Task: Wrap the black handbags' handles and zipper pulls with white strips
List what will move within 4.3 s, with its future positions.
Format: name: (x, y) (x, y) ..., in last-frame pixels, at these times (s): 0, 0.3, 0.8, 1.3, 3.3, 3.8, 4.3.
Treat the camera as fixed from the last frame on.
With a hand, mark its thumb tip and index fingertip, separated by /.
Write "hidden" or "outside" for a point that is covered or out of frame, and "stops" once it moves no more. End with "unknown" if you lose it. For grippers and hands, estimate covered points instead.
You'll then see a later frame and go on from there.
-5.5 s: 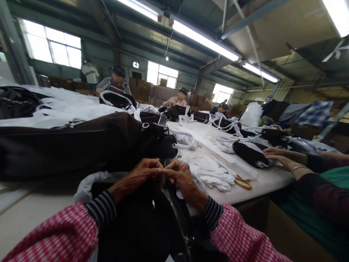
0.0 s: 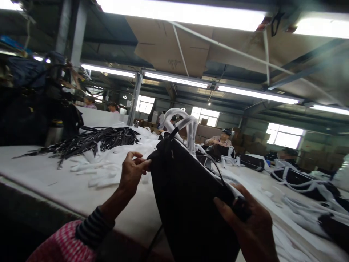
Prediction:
black handbag with white-wrapped handles: (191, 207) (173, 224) (178, 218) (152, 229) outside (161, 182) (148, 213)
left hand: (152, 159)/(141, 156) (157, 167)/(157, 168) (201, 220)/(196, 212) outside (114, 235)/(109, 238) unknown
right hand: (215, 198)/(221, 197) (212, 256)/(201, 238) (224, 250)/(209, 230) (220, 259)/(218, 254) (185, 228)/(188, 236) (200, 187)/(199, 179) (184, 209)/(185, 212)

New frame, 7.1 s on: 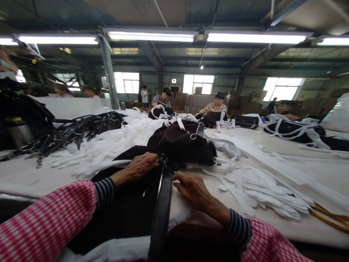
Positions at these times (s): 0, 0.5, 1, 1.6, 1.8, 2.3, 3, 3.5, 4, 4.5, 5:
black handbag with white-wrapped handles: (128, 207) (135, 216) (131, 222) (132, 211) (130, 206) (130, 205) (140, 212) (132, 205) (138, 209) (136, 210) (133, 205)
left hand: (158, 163)/(155, 164) (167, 163)/(163, 167) (164, 162)/(161, 166) (153, 150)/(151, 154) (158, 153)/(155, 157) (151, 142)/(149, 148) (184, 176)/(189, 177) (143, 180)/(148, 179) (153, 176)/(171, 178) (164, 192)/(166, 194) (159, 183)/(160, 178)
right hand: (176, 183)/(174, 180) (173, 175)/(175, 173) (164, 223)/(173, 227) outside (167, 208)/(165, 217) (175, 190)/(182, 195) (180, 186)/(181, 181) (178, 180)/(175, 178) (173, 176)/(174, 173) (171, 175)/(173, 171) (169, 173)/(169, 172)

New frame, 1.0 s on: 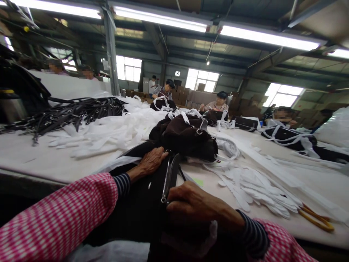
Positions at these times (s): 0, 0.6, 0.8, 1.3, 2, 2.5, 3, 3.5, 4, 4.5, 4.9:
black handbag with white-wrapped handles: (134, 207) (136, 197) (131, 193) (133, 191) (143, 200) (134, 192) (139, 196) (138, 197) (134, 192) (140, 185) (140, 185)
left hand: (166, 154)/(163, 157) (157, 141)/(154, 145) (161, 145)/(158, 148) (155, 133)/(153, 139) (189, 169)/(193, 171) (146, 169)/(150, 168) (155, 166)/(173, 170) (167, 183)/(168, 184) (161, 173)/(162, 169) (160, 171)/(166, 157) (161, 169)/(167, 157)
right hand: (167, 211)/(176, 215) outside (174, 198)/(171, 206) (177, 182)/(183, 187) (181, 178)/(181, 174) (179, 173)/(176, 171) (175, 169)/(176, 165) (172, 168)/(174, 164) (170, 165)/(171, 165) (172, 162)/(172, 160) (172, 162)/(172, 160)

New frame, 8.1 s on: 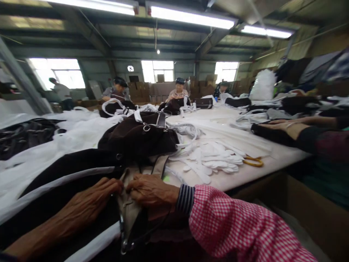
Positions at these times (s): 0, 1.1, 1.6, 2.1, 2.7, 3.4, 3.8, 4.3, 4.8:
black handbag with white-wrapped handles: (82, 215) hidden hidden hidden (73, 240) (77, 233) (74, 237) (78, 244) (84, 236)
small yellow-green piece: hidden hidden (185, 151) (160, 179) (126, 172) hidden hidden hidden hidden
right hand: (133, 195)/(133, 197) (188, 150)/(185, 147) (191, 150)/(186, 150) (163, 180)/(165, 180) (134, 174)/(136, 177) (123, 185)/(124, 183) (123, 182)/(126, 186) (138, 196)/(139, 195) (133, 198)/(135, 198)

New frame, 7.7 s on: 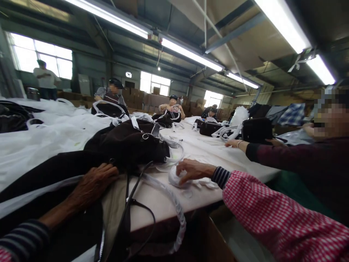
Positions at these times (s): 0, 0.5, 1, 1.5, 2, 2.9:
black handbag with white-wrapped handles: (68, 207) (68, 212) (63, 220) (66, 212) (67, 206) (74, 198)
black handbag with white-wrapped handles: (128, 143) (128, 141) (118, 141) (122, 140) (122, 140) (129, 140)
right hand: (180, 181)/(177, 173) (135, 138)/(138, 130) (147, 159)/(140, 146) (158, 145)/(148, 136) (157, 141)/(154, 136) unknown

